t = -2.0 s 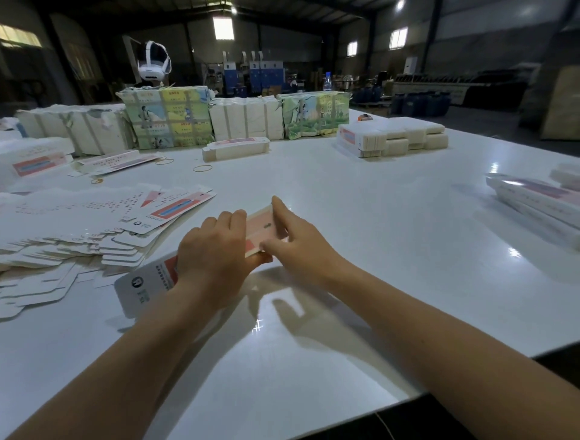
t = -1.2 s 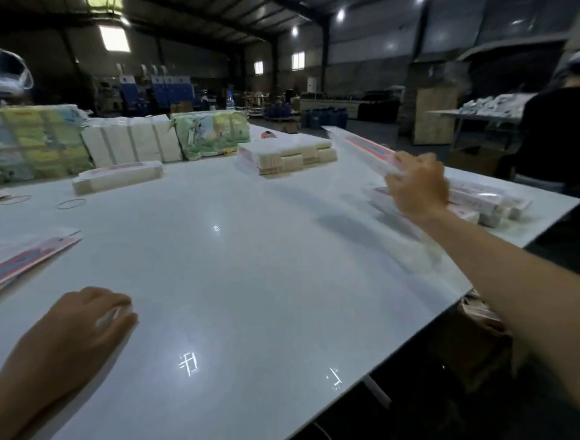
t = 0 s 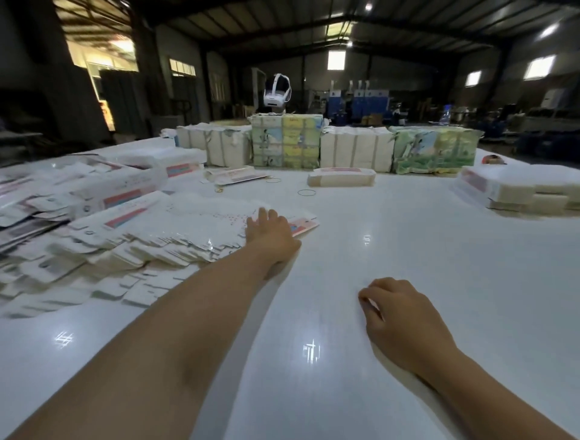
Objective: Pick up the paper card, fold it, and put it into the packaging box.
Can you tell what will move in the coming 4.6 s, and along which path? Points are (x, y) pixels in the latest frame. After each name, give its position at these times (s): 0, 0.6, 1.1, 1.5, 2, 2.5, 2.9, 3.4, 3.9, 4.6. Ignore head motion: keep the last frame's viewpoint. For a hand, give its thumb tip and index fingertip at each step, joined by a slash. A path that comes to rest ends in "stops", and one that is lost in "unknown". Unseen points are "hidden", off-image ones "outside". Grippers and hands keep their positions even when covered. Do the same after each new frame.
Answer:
white and pink packaging box: (276, 234) (329, 218) (369, 275) (365, 281) (362, 293) (348, 273) (353, 282) (343, 288) (349, 284) (327, 294)
left hand: (294, 239)/(279, 224) (327, 218)/(340, 203) (356, 298)/(379, 263) (399, 301)/(373, 237) (401, 332)/(379, 259) (384, 289)/(358, 247) (395, 297)/(367, 259) (370, 301)/(358, 252) (374, 294)/(360, 255) (367, 301)/(351, 257)
right hand: (367, 297)/(356, 294) (371, 298)/(359, 289) (433, 256)/(413, 263) (434, 275)/(406, 255) (422, 304)/(399, 280) (441, 259)/(443, 244) (429, 270)/(415, 267) (424, 277)/(419, 240) (393, 272)/(424, 246) (401, 267)/(393, 257)

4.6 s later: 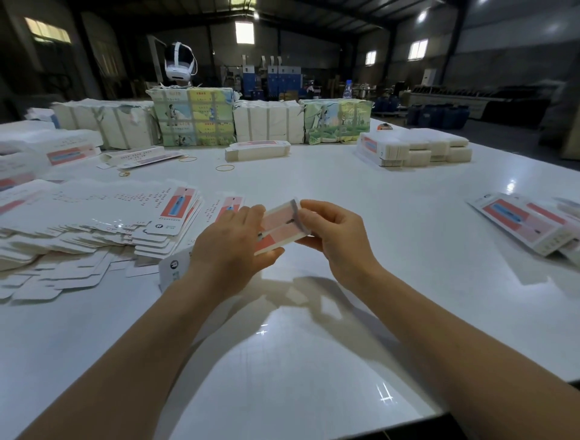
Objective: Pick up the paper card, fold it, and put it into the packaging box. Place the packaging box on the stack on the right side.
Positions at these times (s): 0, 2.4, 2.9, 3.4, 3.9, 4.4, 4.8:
white and pink packaging box: (237, 242) outside (566, 205) stops
white and pink packaging box: (227, 210) (227, 210) (227, 210) (224, 218) (239, 205) (294, 233) (283, 244)
left hand: (278, 246)/(261, 212) (259, 266)/(258, 258) (274, 256)/(277, 256) (237, 214)/(218, 215) (238, 206)/(250, 193) (311, 255)/(304, 206) (322, 266)/(294, 214)
right hand: (300, 211)/(295, 205) outside (330, 222)/(321, 219) (306, 246)/(299, 246) (305, 247)/(298, 247) (359, 190)/(328, 207) (331, 239)/(317, 221)

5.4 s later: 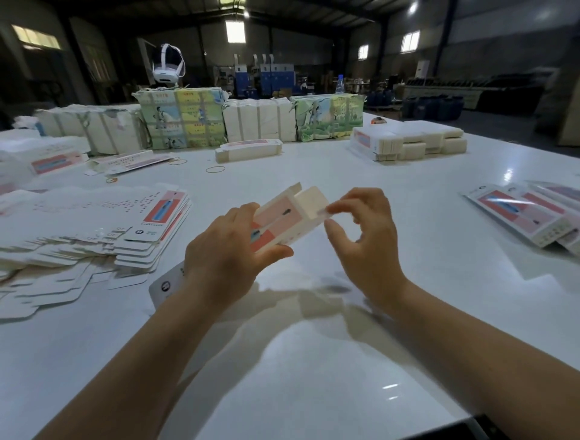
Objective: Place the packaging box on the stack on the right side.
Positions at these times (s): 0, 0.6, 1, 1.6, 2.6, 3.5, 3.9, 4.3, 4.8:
white and pink packaging box: (245, 240) (246, 245) (245, 254) (249, 252) (248, 245) (231, 256) (257, 228) outside outside
left hand: (290, 245)/(262, 204) (295, 252)/(274, 206) (301, 247)/(271, 209) (305, 254)/(273, 216) (293, 258)/(267, 215) (279, 265)/(256, 223) (266, 261)/(252, 213) unknown
right hand: (329, 219)/(329, 208) (317, 230)/(305, 206) (309, 229)/(312, 187) (309, 228)/(299, 212) (323, 217)/(305, 198) (279, 262)/(289, 196) (296, 248)/(283, 201) outside (501, 152)/(495, 132)

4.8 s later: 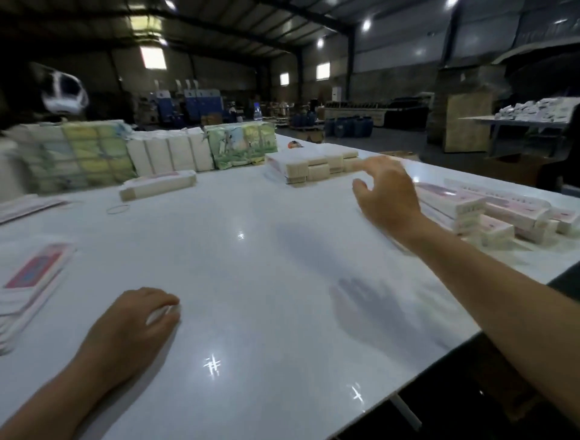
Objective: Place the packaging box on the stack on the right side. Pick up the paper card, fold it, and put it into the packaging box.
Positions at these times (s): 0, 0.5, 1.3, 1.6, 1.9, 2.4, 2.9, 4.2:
white and pink packaging box: (32, 272) (32, 272) (20, 278) (162, 278) (167, 290) (154, 299) (143, 305) (134, 307)
white and pink packaging box: hidden hidden (65, 282) (46, 293) stops
left hand: (170, 313)/(174, 311) (141, 280)/(151, 281) (44, 263)/(25, 266) (119, 313)/(147, 290) (140, 327)/(158, 290) (206, 298)/(175, 241) (196, 320)/(168, 260) (185, 294)/(175, 252)
right hand: (357, 177)/(352, 161) (184, 303)/(175, 300) (187, 304)/(182, 305) (227, 242)/(201, 266) (225, 261)/(211, 268) (212, 261)/(199, 261) (204, 283)/(194, 278) (201, 276)/(189, 232)

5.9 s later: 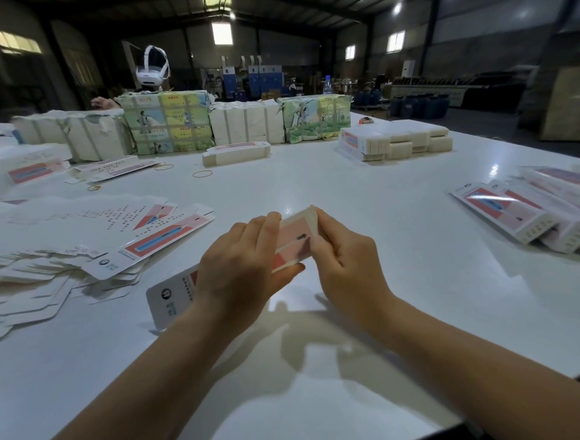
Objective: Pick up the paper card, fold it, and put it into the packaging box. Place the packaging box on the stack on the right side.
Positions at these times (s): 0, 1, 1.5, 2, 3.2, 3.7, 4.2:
white and pink packaging box: (237, 265) (235, 275) (524, 88) outside hidden hidden hidden
white and pink packaging box: (152, 241) (152, 241) (152, 241) (152, 241) (164, 230) (248, 250) (247, 245)
left hand: (299, 258)/(269, 223) (266, 313)/(255, 269) unknown
right hand: (318, 232)/(301, 238) (283, 286)/(269, 235) (547, 114)/(549, 92) outside (291, 249)/(284, 249) (295, 248)/(289, 250) (305, 219)/(284, 223)

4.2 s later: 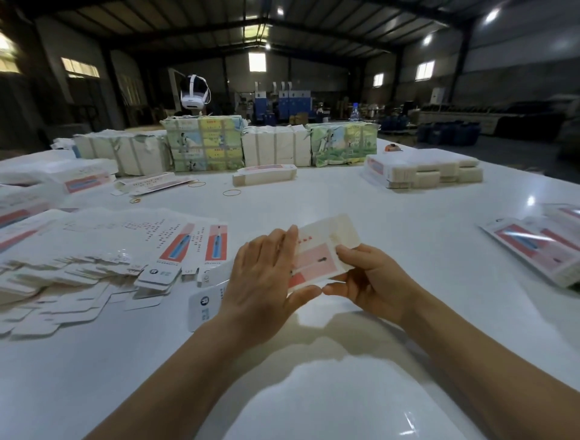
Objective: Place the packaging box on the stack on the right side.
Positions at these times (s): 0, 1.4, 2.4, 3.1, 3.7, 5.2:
white and pink packaging box: (276, 269) (250, 279) (259, 286) (261, 297) (258, 289) (312, 233)
left hand: (319, 278)/(293, 229) (301, 277)/(281, 242) (317, 280)/(294, 242) (323, 289)/(295, 255) (312, 292)/(289, 257) unknown
right hand: (334, 249)/(312, 251) (340, 254)/(330, 242) (323, 260)/(327, 221) (327, 266)/(322, 271) (330, 245)/(313, 246) (333, 266)/(325, 222)

